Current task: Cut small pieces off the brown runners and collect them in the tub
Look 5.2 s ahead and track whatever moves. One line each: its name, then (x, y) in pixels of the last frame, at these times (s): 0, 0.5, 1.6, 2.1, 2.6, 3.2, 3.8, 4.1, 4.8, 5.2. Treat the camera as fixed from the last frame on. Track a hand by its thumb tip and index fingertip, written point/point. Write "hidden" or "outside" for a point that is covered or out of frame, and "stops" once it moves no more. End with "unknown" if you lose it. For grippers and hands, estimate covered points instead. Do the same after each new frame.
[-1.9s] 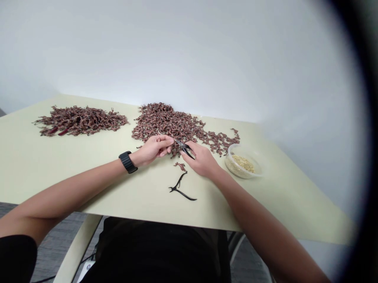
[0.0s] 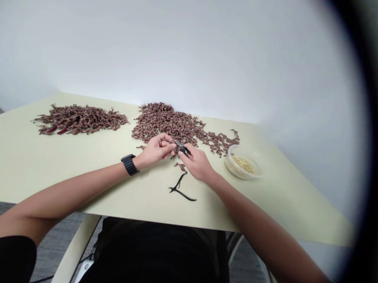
black-handled pliers with silver jaws: (183, 149) (182, 149) (188, 142) (186, 147) (182, 149) stops
left hand: (177, 145)/(174, 144) (178, 146)/(172, 142) (176, 144)/(173, 141) (171, 146)/(170, 142) (173, 150)/(172, 144) (171, 152)/(171, 143) (169, 154)/(172, 143) (169, 154)/(172, 144) (172, 144)/(179, 139) (173, 144)/(180, 144)
right hand: (181, 153)/(182, 154) (180, 152)/(178, 156) (187, 146)/(187, 151) (184, 152)/(185, 147) (181, 156)/(181, 153) (180, 156)/(179, 155) (179, 157)/(178, 156) (179, 157)/(178, 156) (181, 155)/(181, 153) (181, 156)/(181, 153)

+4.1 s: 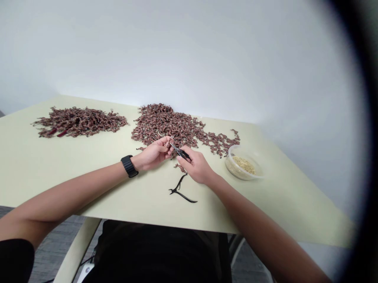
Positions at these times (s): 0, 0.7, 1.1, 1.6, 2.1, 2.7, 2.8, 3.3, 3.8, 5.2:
left hand: (169, 155)/(172, 144) (172, 145)/(179, 140) (173, 145)/(180, 145) (165, 143)/(175, 138) (173, 142)/(174, 150) (175, 145)/(174, 152) (174, 145)/(176, 151) (167, 143)/(174, 137) (175, 145)/(174, 154) (174, 144)/(176, 149)

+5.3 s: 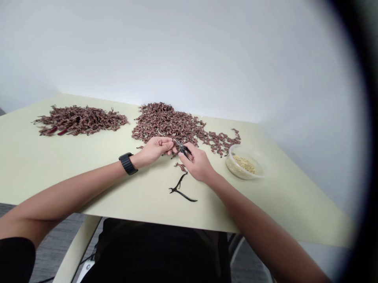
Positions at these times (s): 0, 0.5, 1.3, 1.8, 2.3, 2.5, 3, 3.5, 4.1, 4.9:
left hand: (176, 143)/(176, 151) (175, 143)/(177, 151) (170, 142)/(175, 138) (175, 143)/(176, 153) (175, 144)/(177, 147) (168, 142)/(174, 137) (177, 145)/(176, 155) (176, 144)/(178, 153) (167, 141)/(173, 136) (176, 144)/(178, 151)

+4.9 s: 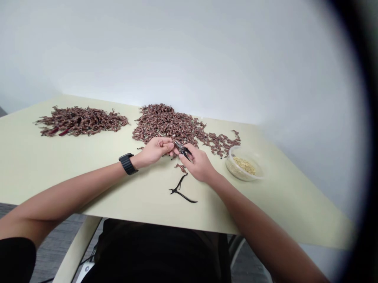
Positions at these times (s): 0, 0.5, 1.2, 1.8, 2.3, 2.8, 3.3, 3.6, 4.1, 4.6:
black-handled pliers with silver jaws: (183, 149) (183, 150) (188, 146) (199, 159) (202, 161) stops
small reddish-brown beaded piece: (173, 141) (173, 142) (161, 130) hidden hidden hidden hidden hidden hidden hidden
small reddish-brown beaded piece: hidden hidden hidden hidden (146, 146) (151, 151) (169, 152) (178, 153) (187, 156) (185, 155)
left hand: (176, 145)/(178, 152) (177, 145)/(179, 152) (162, 132)/(162, 130) (151, 132)/(147, 133) (143, 151)/(140, 147) (147, 155)/(146, 153) (166, 157)/(164, 157) (178, 152)/(176, 158) (188, 159)/(189, 162) (186, 156)/(187, 160)
right hand: (182, 156)/(181, 154) (182, 155)/(181, 154) (187, 150)/(189, 154) (194, 159)/(200, 153) (232, 141)/(230, 145) unknown

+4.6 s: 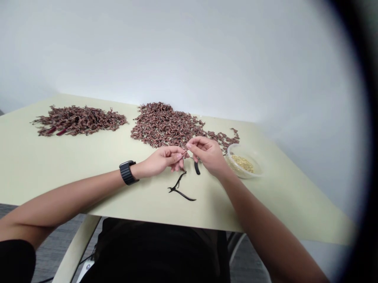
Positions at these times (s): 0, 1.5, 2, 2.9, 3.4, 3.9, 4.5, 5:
small reddish-brown beaded piece: (184, 154) (179, 152) (179, 152) (181, 153) (183, 152) (183, 154) (183, 156) (179, 148)
left hand: (185, 156)/(186, 160) (180, 163)/(179, 162) (181, 154)/(177, 161) (178, 165)/(175, 165) (182, 153)/(179, 163) (182, 154)/(183, 160) (183, 157)/(184, 161) (181, 147)/(179, 149)
right hand: (189, 145)/(189, 147) (185, 150)/(185, 151) (185, 152)/(185, 154) (181, 153)/(185, 149) (208, 134)/(208, 131) (239, 163)/(237, 162) (236, 156)/(238, 157) (191, 148)/(192, 151)

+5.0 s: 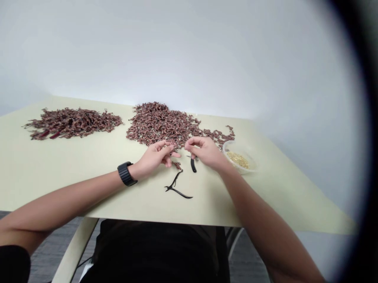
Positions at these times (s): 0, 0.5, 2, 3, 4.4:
right hand: (186, 146)/(188, 150) (177, 150)/(178, 154) (180, 147)/(179, 148) (180, 147)/(179, 147) (182, 147)/(182, 149)

